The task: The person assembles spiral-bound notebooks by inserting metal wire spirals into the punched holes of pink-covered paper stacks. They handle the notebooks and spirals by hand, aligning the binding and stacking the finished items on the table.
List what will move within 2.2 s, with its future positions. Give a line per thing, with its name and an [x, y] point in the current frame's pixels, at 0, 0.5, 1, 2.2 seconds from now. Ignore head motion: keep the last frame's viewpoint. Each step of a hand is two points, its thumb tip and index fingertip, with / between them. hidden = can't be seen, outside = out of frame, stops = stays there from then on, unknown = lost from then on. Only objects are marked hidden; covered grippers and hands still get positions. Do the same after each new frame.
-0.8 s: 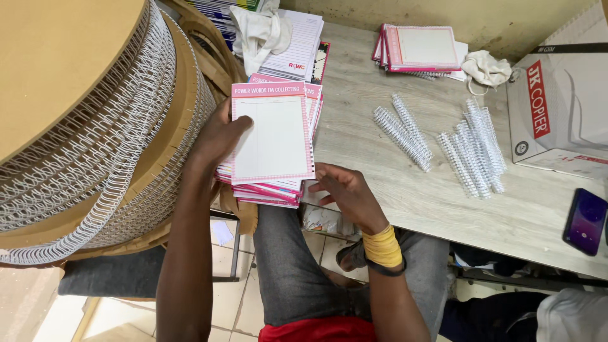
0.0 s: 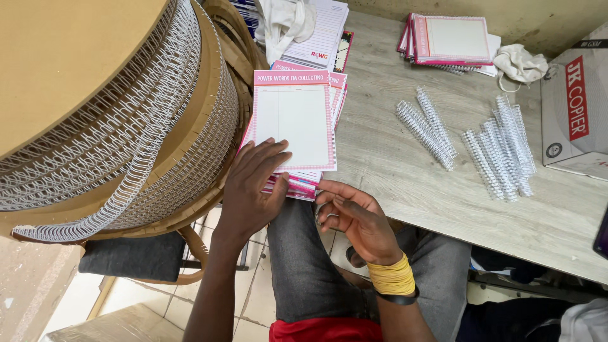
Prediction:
bunch of pink-bordered notebook pages: [294, 121] [295, 119] [298, 116] [407, 229]
left hand: [288, 177]/[293, 160] [301, 179]/[301, 163] [314, 175]/[304, 148] [386, 247]/[379, 231]
right hand: [339, 204]/[320, 188] [339, 205]/[328, 183] [336, 203]/[327, 174] [402, 262]/[395, 256]

